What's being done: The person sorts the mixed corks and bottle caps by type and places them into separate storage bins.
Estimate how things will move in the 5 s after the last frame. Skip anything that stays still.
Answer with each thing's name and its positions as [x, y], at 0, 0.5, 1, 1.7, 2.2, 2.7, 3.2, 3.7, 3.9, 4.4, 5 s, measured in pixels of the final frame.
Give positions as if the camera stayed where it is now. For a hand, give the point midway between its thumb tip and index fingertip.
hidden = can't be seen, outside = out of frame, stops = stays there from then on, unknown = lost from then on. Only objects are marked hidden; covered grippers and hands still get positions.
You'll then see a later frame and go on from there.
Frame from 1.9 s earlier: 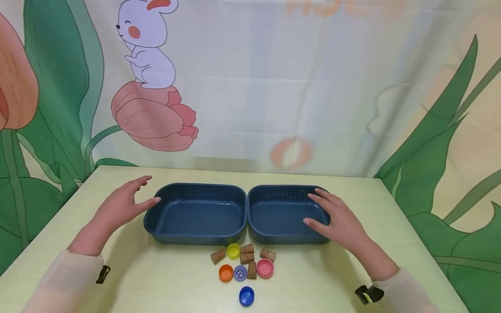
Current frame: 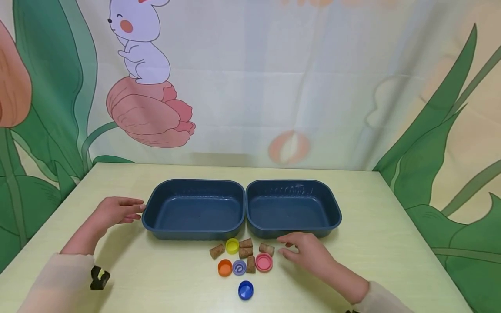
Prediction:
brown cork with a pale end: [267, 249] [267, 249] [267, 249] [266, 249] [266, 248] [266, 249] [267, 248] [268, 248] [269, 249] [272, 247] [275, 228]
right hand: [271, 235] [267, 237] [265, 239] [263, 240] [263, 240] [262, 240] [263, 240] [264, 240] [263, 240] [267, 239] [270, 220]

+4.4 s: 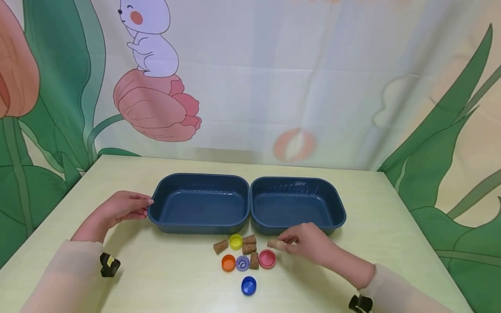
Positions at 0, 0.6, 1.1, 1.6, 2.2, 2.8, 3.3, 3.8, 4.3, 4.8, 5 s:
brown cork with a pale end: [276, 244] [279, 225] [277, 197] [268, 174] [258, 162] [243, 150] [234, 148] [222, 154] [208, 162] [197, 173] [194, 174]
right hand: [271, 236] [275, 217] [272, 193] [266, 172] [255, 161] [241, 151] [232, 149] [223, 154] [210, 162] [197, 172] [195, 173]

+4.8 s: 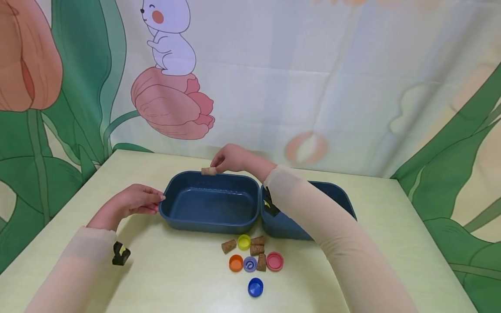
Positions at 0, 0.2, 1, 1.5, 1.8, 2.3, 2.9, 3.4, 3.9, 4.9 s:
brown cork with a pale end: [209, 171] [206, 173] [206, 182] [207, 186] [207, 188] [207, 190] [210, 198] [210, 205] stops
right hand: [209, 171] [207, 172] [209, 178] [207, 182] [208, 185] [209, 186] [211, 191] [213, 193] [216, 183] [241, 180]

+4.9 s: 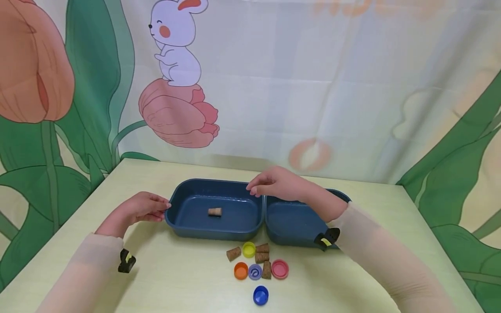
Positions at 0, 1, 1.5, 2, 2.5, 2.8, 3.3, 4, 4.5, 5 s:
pink bottle cap: [279, 270] [279, 270] [279, 270] [279, 270] [279, 270] [279, 270] [279, 270] [281, 270] [288, 263] [296, 251]
right hand: [245, 187] [284, 215] [287, 232] [287, 244] [278, 254] [275, 255] [274, 256] [274, 257] [281, 251] [287, 241]

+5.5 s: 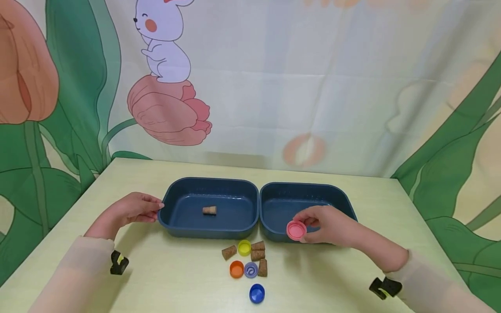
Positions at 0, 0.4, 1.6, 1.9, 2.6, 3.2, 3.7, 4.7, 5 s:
pink bottle cap: [296, 230] [296, 211] [290, 186] [289, 188] [282, 194] [282, 203] [278, 205] [273, 209] [273, 210]
right hand: [286, 224] [286, 208] [281, 183] [280, 184] [274, 189] [272, 197] [271, 199] [267, 203] [267, 203]

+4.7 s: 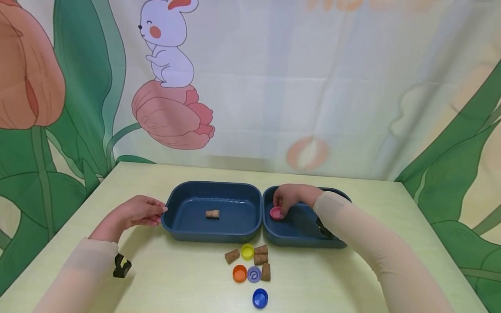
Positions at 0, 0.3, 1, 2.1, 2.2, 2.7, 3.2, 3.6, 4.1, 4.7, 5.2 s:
right hand: [270, 207] [270, 207] [276, 200] [308, 176] [308, 177] [301, 193] [291, 220] [285, 239] [274, 254] [263, 258] [262, 259]

